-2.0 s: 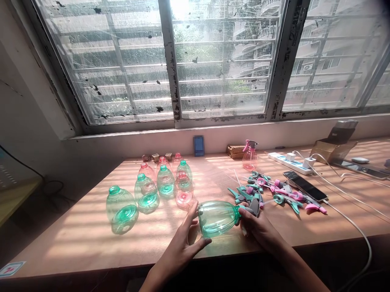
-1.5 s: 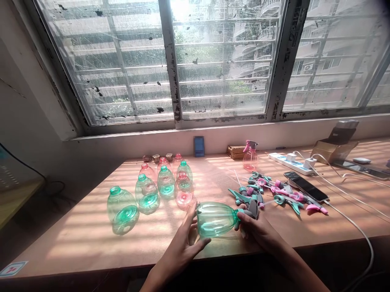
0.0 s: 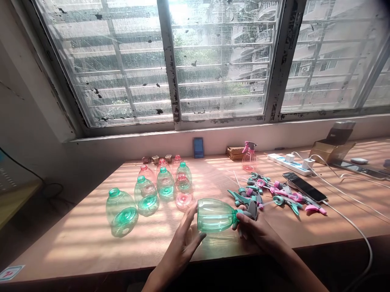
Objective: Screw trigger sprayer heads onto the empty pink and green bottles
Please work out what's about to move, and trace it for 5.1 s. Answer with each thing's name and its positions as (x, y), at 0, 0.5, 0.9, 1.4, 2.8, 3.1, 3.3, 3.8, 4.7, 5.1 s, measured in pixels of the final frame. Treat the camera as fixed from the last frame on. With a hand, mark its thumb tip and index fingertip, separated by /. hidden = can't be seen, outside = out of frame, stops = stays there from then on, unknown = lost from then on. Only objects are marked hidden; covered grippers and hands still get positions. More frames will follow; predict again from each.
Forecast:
green plastic bottle: (216, 216) (215, 217) (213, 222) (211, 222) (233, 150) (234, 153) (235, 161) stops
teal and grey sprayer head: (250, 212) (249, 211) (250, 211) (249, 212) (248, 140) (236, 139) (233, 145) (236, 145) stops
pink plastic bottle: (183, 192) (183, 192) (183, 192) (183, 192) (183, 192) (183, 192) (183, 192) (183, 192) (181, 214) (182, 215)
left hand: (205, 233)/(198, 204) (204, 233)/(196, 204) (203, 234)/(194, 202) (208, 243)/(193, 202) (212, 247)/(209, 213) (212, 251)/(212, 216) (212, 252)/(210, 215) (189, 199)/(187, 183) (185, 214)/(177, 195) (186, 216)/(174, 196)
right hand: (237, 212)/(238, 213) (239, 213)/(238, 215) (238, 217)/(239, 225) (237, 221)/(235, 228) (244, 145)/(246, 148) (232, 143)/(238, 142) (233, 150)/(236, 147) (237, 149)/(241, 147) (253, 203)/(255, 191) (259, 196)/(254, 193)

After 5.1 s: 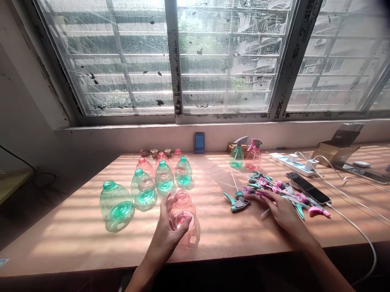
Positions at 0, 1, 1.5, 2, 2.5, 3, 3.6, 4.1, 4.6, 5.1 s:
pink plastic bottle: (182, 212) (195, 214) (203, 217) (207, 222) (212, 220) (210, 217) (210, 218) (212, 219) stops
pink and grey sprayer head: (255, 194) (245, 205) (240, 218) (243, 227) (248, 218) (249, 215) (251, 217) (254, 217) (256, 215) (259, 215)
left hand: (186, 214)/(173, 192) (201, 229)/(187, 196) (205, 235)/(195, 200) (215, 227)/(203, 205) (200, 219)/(202, 200) (181, 206)/(185, 200) (210, 236)/(195, 199) (214, 243)/(196, 198) (211, 239)/(195, 197) (211, 239)/(195, 198)
right hand: (262, 196)/(256, 192) (260, 211)/(255, 199) (246, 213)/(245, 213) (242, 211)/(236, 204) (235, 221)/(230, 208) (235, 221)/(232, 211) (235, 224)/(231, 208) (234, 225)/(234, 218) (237, 218)/(240, 217) (238, 220)/(240, 217)

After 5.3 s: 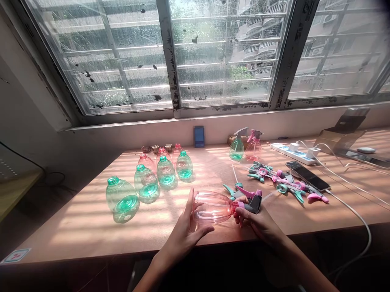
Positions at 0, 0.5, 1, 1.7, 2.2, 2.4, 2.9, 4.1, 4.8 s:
pink plastic bottle: (213, 208) (212, 207) (213, 206) (213, 204) stops
left hand: (211, 227)/(194, 189) (210, 226)/(192, 190) (211, 226)/(194, 190) (205, 219)/(198, 193) (200, 212)/(198, 194) (199, 211)/(197, 192) (195, 207)/(198, 204) (200, 210)/(195, 199) (200, 210)/(199, 199)

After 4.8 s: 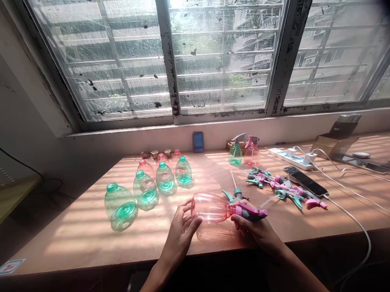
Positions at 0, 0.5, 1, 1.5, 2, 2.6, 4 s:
pink plastic bottle: (211, 208) (212, 207) (212, 205) (212, 207) (211, 208) (212, 212) (212, 215)
left hand: (199, 217)/(198, 206) (203, 221)/(198, 202) (198, 217)/(196, 200) (200, 217)/(199, 206) (200, 217)/(199, 211) (196, 213)/(198, 215) (208, 234)/(190, 196)

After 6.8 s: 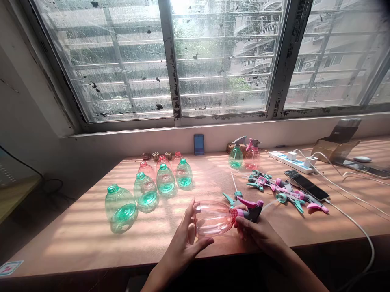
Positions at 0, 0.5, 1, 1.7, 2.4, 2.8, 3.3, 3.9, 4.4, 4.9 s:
right hand: (237, 216)/(233, 213) (236, 218)/(233, 214) (237, 217)/(234, 214) (237, 216)/(235, 216) (237, 216)/(235, 215) (237, 216)/(236, 217) (239, 213)/(238, 212) (241, 210)/(241, 212) stops

